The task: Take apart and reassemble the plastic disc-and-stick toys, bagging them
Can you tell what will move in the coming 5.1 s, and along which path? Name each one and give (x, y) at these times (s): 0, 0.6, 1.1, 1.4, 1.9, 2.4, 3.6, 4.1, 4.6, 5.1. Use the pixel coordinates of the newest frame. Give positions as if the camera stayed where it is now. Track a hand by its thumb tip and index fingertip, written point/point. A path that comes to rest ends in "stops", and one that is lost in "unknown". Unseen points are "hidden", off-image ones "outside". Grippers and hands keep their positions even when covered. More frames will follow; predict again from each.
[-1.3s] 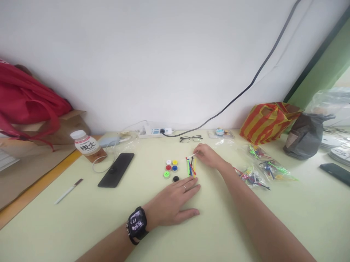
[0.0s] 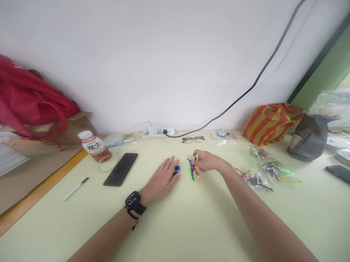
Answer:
white plastic stick: (197, 173) (192, 173) (188, 172) stops
bunch of colored plastic sticks: (193, 170) (182, 169) (183, 172) (192, 170) stops
clear plastic bag: (252, 179) (252, 179) (252, 179) (252, 179) (256, 181) (258, 185) (223, 151) (234, 136) (234, 140) (234, 140)
left hand: (179, 175)/(181, 163) (181, 178)/(179, 159) (183, 181)/(178, 158) (181, 180)/(179, 158) (209, 210)/(217, 194) (237, 193)/(233, 170) (201, 165)/(201, 156) (201, 166)/(201, 158) (207, 174)/(209, 168) (204, 169)/(204, 168)
right hand: (194, 165)/(193, 160) (182, 168)/(178, 162) (181, 171)/(177, 164) (213, 158)/(213, 155) (247, 172)/(243, 166) (243, 172)/(245, 171) (216, 143)/(217, 146) (247, 132)/(245, 130) (217, 150)/(213, 148) (212, 159)/(204, 159)

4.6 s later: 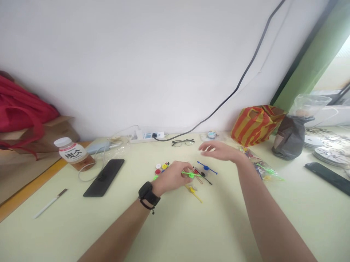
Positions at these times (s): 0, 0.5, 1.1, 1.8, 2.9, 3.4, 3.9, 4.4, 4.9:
green plastic disc: (191, 175) (190, 172) (176, 153) (178, 151) (176, 168) stops
green plastic stick: (192, 175) (191, 175) (172, 151) (178, 152) (186, 168) (188, 167) stops
white plastic disc: hidden hidden hidden hidden (198, 182) (198, 182) (198, 182) (198, 178) (178, 153)
white plastic stick: hidden hidden (197, 178) (197, 178) (197, 178) (197, 178) (197, 178) (197, 176) (181, 149)
left hand: (193, 179)/(195, 173) (190, 174)/(190, 173) (178, 154)/(178, 146) (184, 158)/(185, 149) (179, 170)/(181, 170) (186, 171)/(188, 169) (177, 167)/(179, 168) (171, 159)/(171, 162) (186, 158)/(187, 158)
right hand: (203, 154)/(200, 152) (199, 163)/(192, 163) (199, 177)/(196, 174) (184, 156)/(184, 156) (205, 171)/(200, 170) (197, 167)/(198, 167) (200, 180)/(203, 177) (203, 178)/(201, 177) (185, 158)/(185, 157)

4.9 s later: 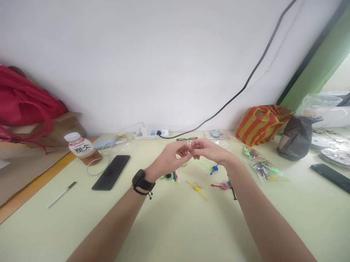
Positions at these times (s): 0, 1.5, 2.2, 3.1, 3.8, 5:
white plastic disc: (189, 149) (191, 164) stops
white plastic stick: (190, 146) hidden (201, 165) stops
yellow plastic disc: (197, 188) (198, 188) (187, 147) (185, 171) (182, 168) hidden
yellow plastic stick: (198, 191) (199, 192) (187, 143) (198, 166) (199, 169) (199, 169)
blue plastic disc: (215, 168) (215, 168) (215, 168) (215, 168) (209, 159) (196, 173)
blue plastic stick: (213, 171) (213, 171) (213, 171) (213, 171) (206, 157) (203, 150)
left hand: (194, 155)/(194, 154) (183, 160)/(186, 159) (189, 149)/(189, 146) (187, 177)/(188, 177) (185, 170)/(191, 163) (197, 175)/(194, 175)
right hand: (192, 155)/(192, 154) (200, 195)/(202, 185) (188, 147)/(187, 146) (205, 161)/(200, 159) (211, 162)/(209, 161) (204, 156)/(201, 155)

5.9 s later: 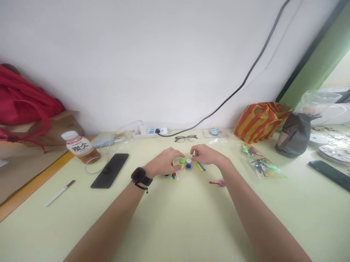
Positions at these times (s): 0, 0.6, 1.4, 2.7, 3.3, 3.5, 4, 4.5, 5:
red plastic disc: (221, 183) (221, 183) (189, 148) (184, 175) (179, 174) stops
red plastic stick: (218, 183) (218, 183) (192, 145) (202, 163) stops
black plastic disc: (228, 181) (228, 181) (228, 181) (228, 181) (225, 180) (217, 176) (211, 170) (183, 146) (186, 148)
black plastic stick: (230, 185) (230, 185) (230, 185) (230, 185) (229, 185) (220, 182) (211, 175) (184, 148) (187, 148)
left hand: (183, 167)/(187, 160) (201, 172)/(206, 168) (191, 145)/(190, 149) (185, 181)/(186, 180) (186, 171)/(187, 169) (184, 175)/(183, 170) (193, 163)/(190, 161) (186, 146)/(185, 145) (190, 149)/(189, 147)
right hand: (192, 161)/(191, 158) (199, 151)/(202, 153) (195, 139)/(190, 138) (199, 159)/(199, 158) (224, 181)/(219, 170) (218, 177)/(212, 169) (211, 168)/(206, 163) (190, 137)/(192, 137) (189, 148)/(190, 147)

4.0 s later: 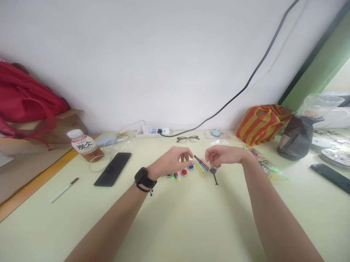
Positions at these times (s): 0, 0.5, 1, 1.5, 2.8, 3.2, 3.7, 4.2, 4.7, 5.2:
blue plastic stick: (202, 164) (202, 164) (202, 164) (202, 164) (195, 170) stops
red plastic stick: (203, 163) (203, 163) (203, 163) (203, 163) (197, 170) (197, 171) (195, 168) (192, 165) (193, 165) (196, 163)
black plastic disc: (213, 170) (187, 146) (189, 148) (192, 171) (191, 175) stops
black plastic stick: (214, 175) (189, 148) (192, 148) (206, 157) (198, 170) stops
left hand: (196, 163)/(193, 161) (189, 146)/(189, 145) (194, 149)/(192, 147) (197, 177)/(199, 175) (172, 160)/(167, 162) (172, 163)/(168, 161) (163, 178)/(168, 160) (176, 172)/(177, 155) (187, 174)/(186, 168) (194, 170)/(195, 163)
right hand: (213, 169)/(208, 164) (194, 137)/(196, 138) (192, 148)/(193, 147) (205, 158)/(203, 154) (194, 168)/(194, 165) (190, 167)/(193, 165) (195, 179)/(194, 175) (191, 173)/(189, 163) (191, 168)/(191, 162) (196, 167)/(195, 163)

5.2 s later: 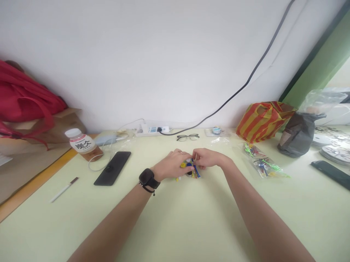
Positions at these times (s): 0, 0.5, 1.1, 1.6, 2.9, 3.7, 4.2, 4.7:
clear plastic bag: (253, 150) (253, 150) (245, 153) (240, 156) (225, 156) (232, 140) (234, 140) (235, 139)
red plastic stick: (196, 162) (198, 170) hidden hidden hidden hidden hidden (196, 169)
white disc-and-stick toy: hidden hidden hidden hidden hidden (221, 172) (221, 167) (200, 140)
red disc-and-stick toy: hidden hidden hidden hidden (234, 158) (231, 166) stops
green disc-and-stick toy: hidden hidden hidden (241, 157) (225, 163) hidden hidden (236, 174)
left hand: (194, 168)/(195, 162) (201, 174)/(197, 165) (207, 175)/(204, 167) (203, 174)/(200, 165) (204, 169)/(203, 155) (221, 171)/(221, 166) (223, 165)/(219, 166) (203, 131)/(200, 139)
right hand: (196, 165)/(195, 162) (200, 165)/(196, 160) (228, 142)/(226, 140) (237, 154)/(239, 151) (227, 148)/(226, 146) (245, 131)/(242, 130) unknown

